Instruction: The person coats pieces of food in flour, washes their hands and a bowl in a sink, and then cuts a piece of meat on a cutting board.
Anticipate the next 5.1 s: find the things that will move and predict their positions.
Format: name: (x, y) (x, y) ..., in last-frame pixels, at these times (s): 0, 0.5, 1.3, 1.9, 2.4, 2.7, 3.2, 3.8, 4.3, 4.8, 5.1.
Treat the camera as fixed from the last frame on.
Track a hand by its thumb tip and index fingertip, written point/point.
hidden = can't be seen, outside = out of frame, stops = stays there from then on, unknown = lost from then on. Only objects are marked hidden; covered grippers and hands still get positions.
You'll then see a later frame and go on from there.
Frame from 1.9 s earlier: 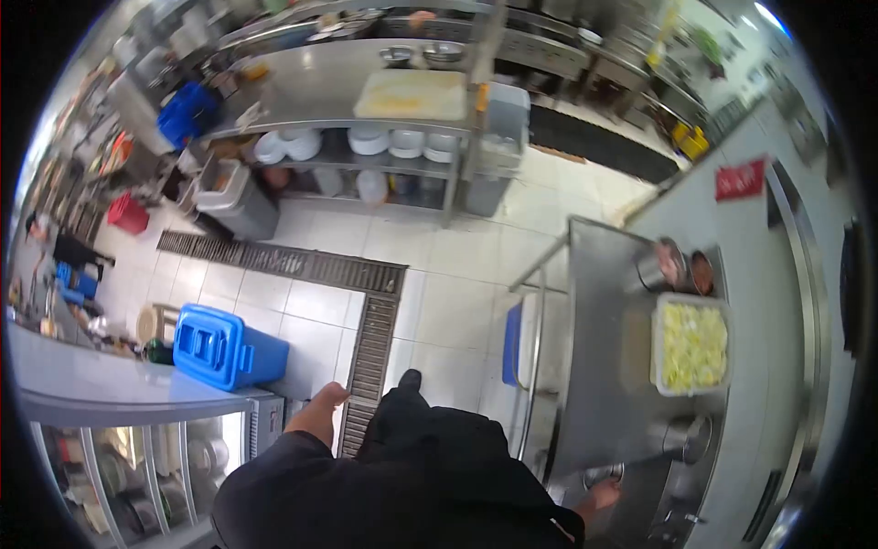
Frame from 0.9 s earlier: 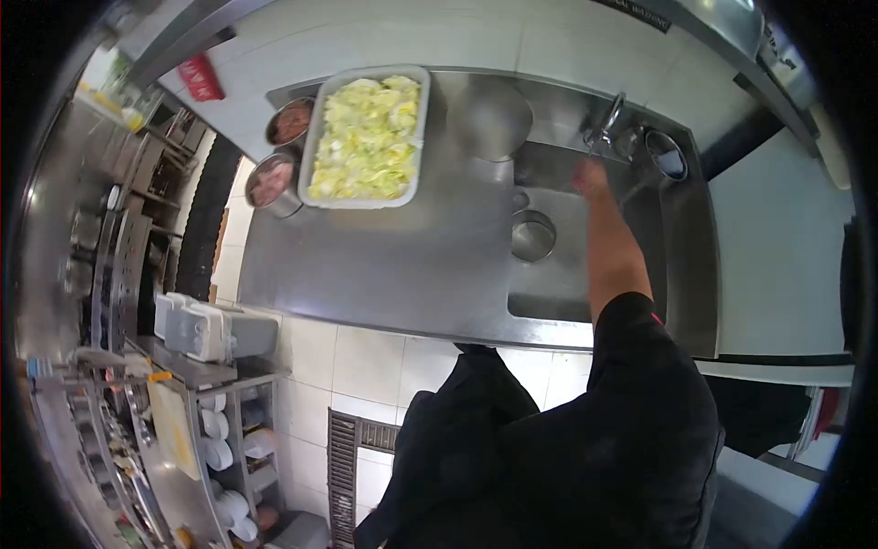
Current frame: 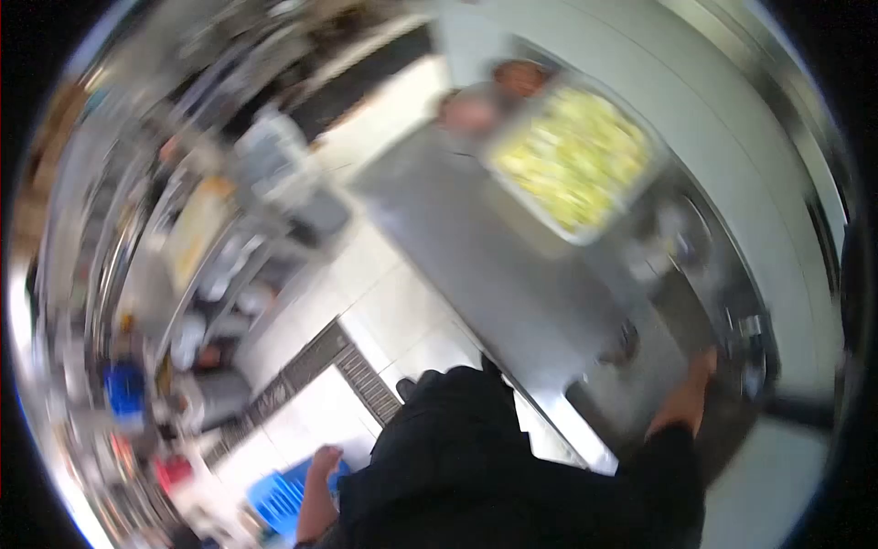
left hand: (338, 460)/(337, 458) (324, 444)/(324, 446) (329, 377)/(324, 377) (328, 430)/(323, 431) (320, 485)/(320, 480) (329, 503)/(333, 504) (271, 473)/(278, 473) (216, 493)/(221, 492) (228, 506)/(232, 506) (212, 508)/(217, 510) (194, 507)/(198, 509)
right hand: (715, 332)/(712, 328) (609, 339)/(614, 337) (723, 338)/(744, 334) (650, 360)/(655, 361) (318, 355)/(308, 338) (309, 363)/(311, 349) (209, 349)/(211, 343) (183, 409)/(184, 405) (161, 460)/(161, 458) (154, 465)/(154, 462) (153, 453)/(152, 450)

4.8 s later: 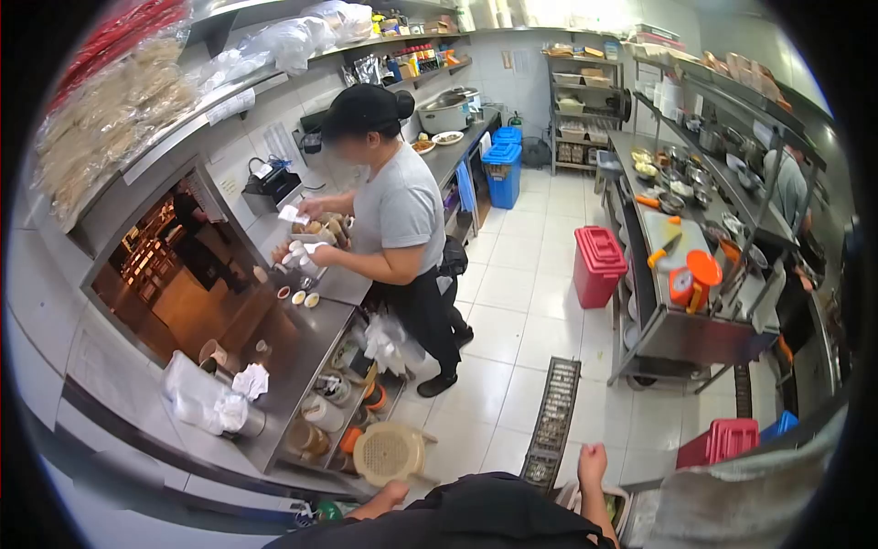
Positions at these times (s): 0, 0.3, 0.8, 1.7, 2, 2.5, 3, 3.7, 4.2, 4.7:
chef's knife with yellow-orange handle: (664, 248) (664, 248) (664, 248) (673, 246) (686, 246) stops
steel mixing bowl: hidden hidden hidden (670, 175) (670, 175) (670, 175) (670, 175) (671, 165) (644, 160) (633, 165)
steel mixing bowl: hidden hidden hidden (671, 174) (671, 174) (671, 174) (671, 174) (674, 165) (660, 158) (673, 175)
left hand: (411, 495)/(407, 492) (470, 403)/(464, 405) (520, 358)/(520, 357) (601, 208)/(599, 210) (637, 195)/(638, 192) (648, 199)/(652, 196) (619, 174)/(622, 173) (619, 153)/(621, 154) (638, 155)/(640, 156) (626, 154)/(629, 159)
right hand: (585, 446)/(589, 452) (616, 429)/(619, 436) (657, 331)/(659, 333) (660, 245)/(676, 246) (676, 241)/(689, 244) (659, 191)/(666, 194) (673, 172)/(680, 170) (680, 166)/(685, 168) (668, 157)/(672, 157) (677, 175)/(681, 179)

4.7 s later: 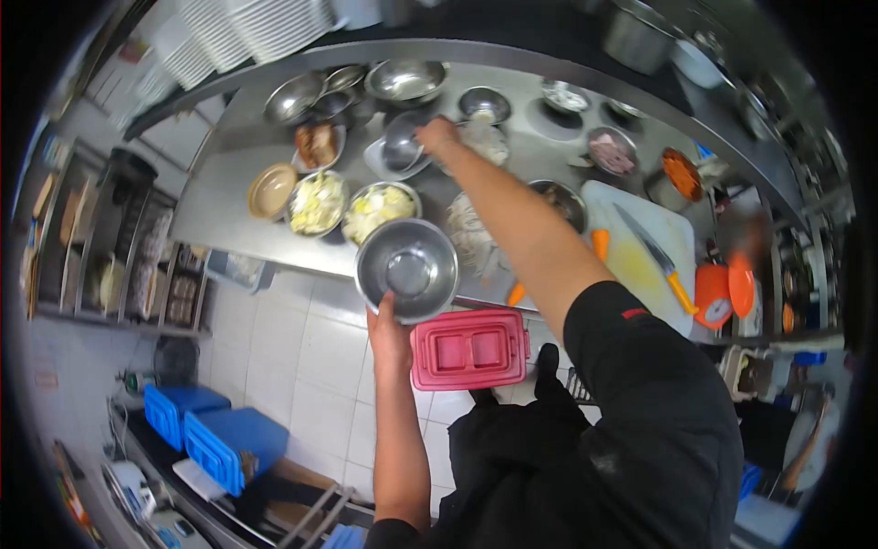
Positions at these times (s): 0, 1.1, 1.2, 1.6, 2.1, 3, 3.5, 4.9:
steel mixing bowl: (406, 270) (526, 344) (489, 356) (423, 381) (315, 419) (396, 364) (517, 308) (651, 296)
left hand: (390, 294)/(382, 279) (520, 363)/(511, 355) (485, 380)/(475, 369) (408, 404)/(409, 395) (310, 445)/(311, 435) (379, 388)/(374, 372) (499, 328)/(496, 311) (635, 290)/(626, 304)
right hand: (416, 133)/(429, 128) (649, 338)/(658, 313) (641, 340)/(650, 309) (621, 344)/(640, 303) (618, 347)/(637, 304) (620, 350)/(645, 310) (632, 350)/(650, 314) (703, 302)/(700, 289)

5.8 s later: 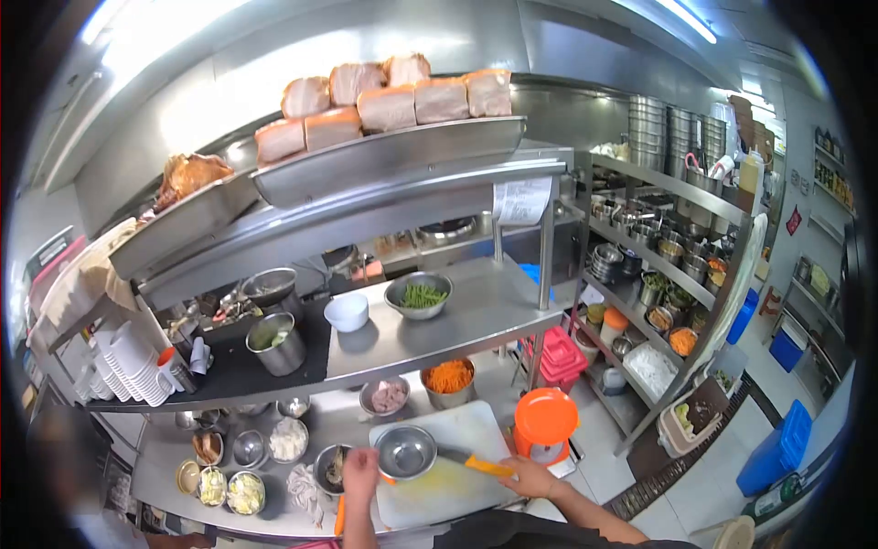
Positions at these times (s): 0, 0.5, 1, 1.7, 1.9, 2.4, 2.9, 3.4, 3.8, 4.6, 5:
chef's knife with yellow-orange handle: (464, 460) (457, 456) (456, 456) (456, 456) (469, 459) (506, 476) (499, 467) (503, 475) (504, 476) (486, 468) (487, 473)
block of roast pork belly: (357, 82) (357, 82) (355, 82) (361, 367) (443, 482) (478, 458) (479, 463) stops
left hand: (374, 451)/(373, 457) (358, 66)/(341, 44) (365, 93)/(356, 74) (390, 419)/(360, 344) (450, 481)/(442, 464) (482, 461)/(458, 454) (487, 474)/(467, 456) (488, 474)/(469, 461) (489, 474)/(470, 460) (485, 479)/(471, 461) (484, 480)/(472, 461)
right hand: (501, 483)/(503, 461) (493, 483)/(494, 460) (490, 487)/(493, 467) (486, 468)/(476, 450) (500, 479)/(493, 463) (521, 490)/(531, 487) (523, 489)/(532, 482) (522, 496)/(533, 489) (525, 494)/(535, 490) (510, 487)/(513, 485) (509, 492)/(514, 489)

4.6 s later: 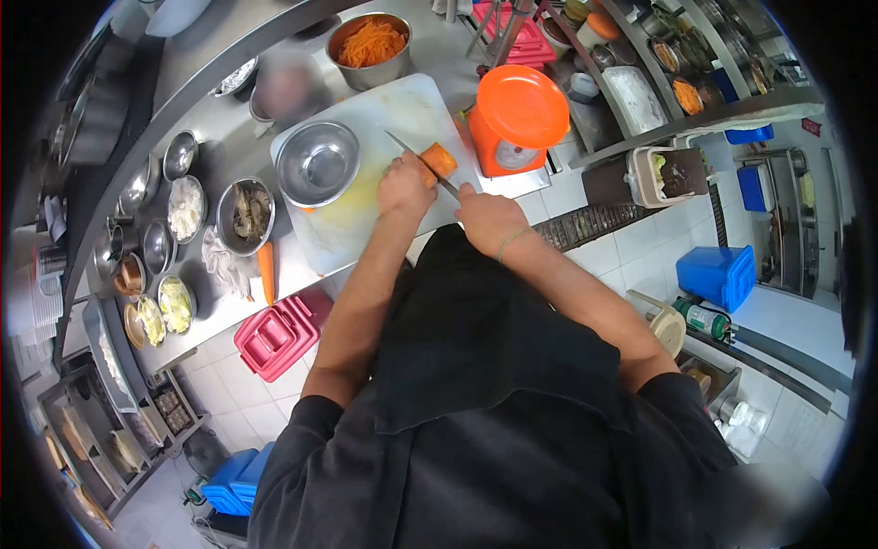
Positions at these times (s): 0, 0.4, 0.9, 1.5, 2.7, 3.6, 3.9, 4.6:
chef's knife with yellow-orange handle: (432, 170) (435, 174) (422, 160) (450, 199) (442, 188) (402, 162) (410, 169) (457, 169)
left hand: (434, 191)/(411, 165) (432, 193)/(412, 164) (439, 194)/(409, 167) (430, 197)/(403, 174) (431, 195)/(407, 174) (426, 199)/(403, 172) (423, 195)/(395, 172) (447, 182)/(421, 149)
right hand: (472, 211)/(476, 207) (470, 217)/(477, 212) (458, 195)/(459, 191) (491, 249)/(505, 239) (485, 229)/(486, 225) (447, 209)/(452, 203) (442, 213)/(452, 203) (490, 214)/(504, 204)

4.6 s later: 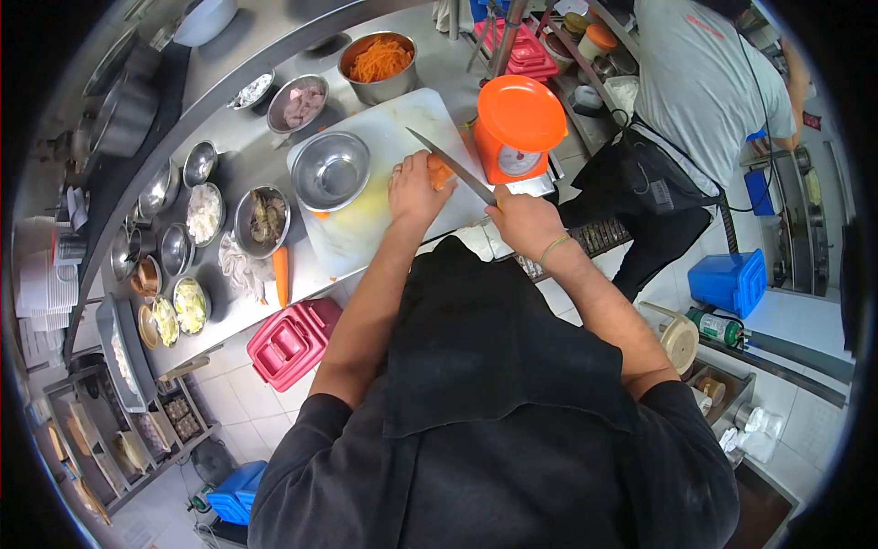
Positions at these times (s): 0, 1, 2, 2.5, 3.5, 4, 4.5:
chef's knife with yellow-orange handle: (460, 172) (448, 161) (439, 163) (456, 180) (481, 210) (521, 229) (464, 176)
block of roast pork belly: (438, 172) (442, 167) (439, 165) (441, 165) (447, 170) (429, 165) (328, 157)
left hand: (452, 186)/(427, 156) (450, 186)/(431, 161) (447, 184)/(427, 160) (446, 186)/(425, 163) (453, 191)/(448, 153) (447, 177)/(434, 158) (347, 158)/(328, 148)
right hand: (492, 212)/(505, 203) (483, 184)/(484, 184) (476, 194)/(477, 192) (489, 210)/(490, 208) (517, 250)/(523, 247) (554, 265)/(566, 267) (496, 212)/(511, 213)

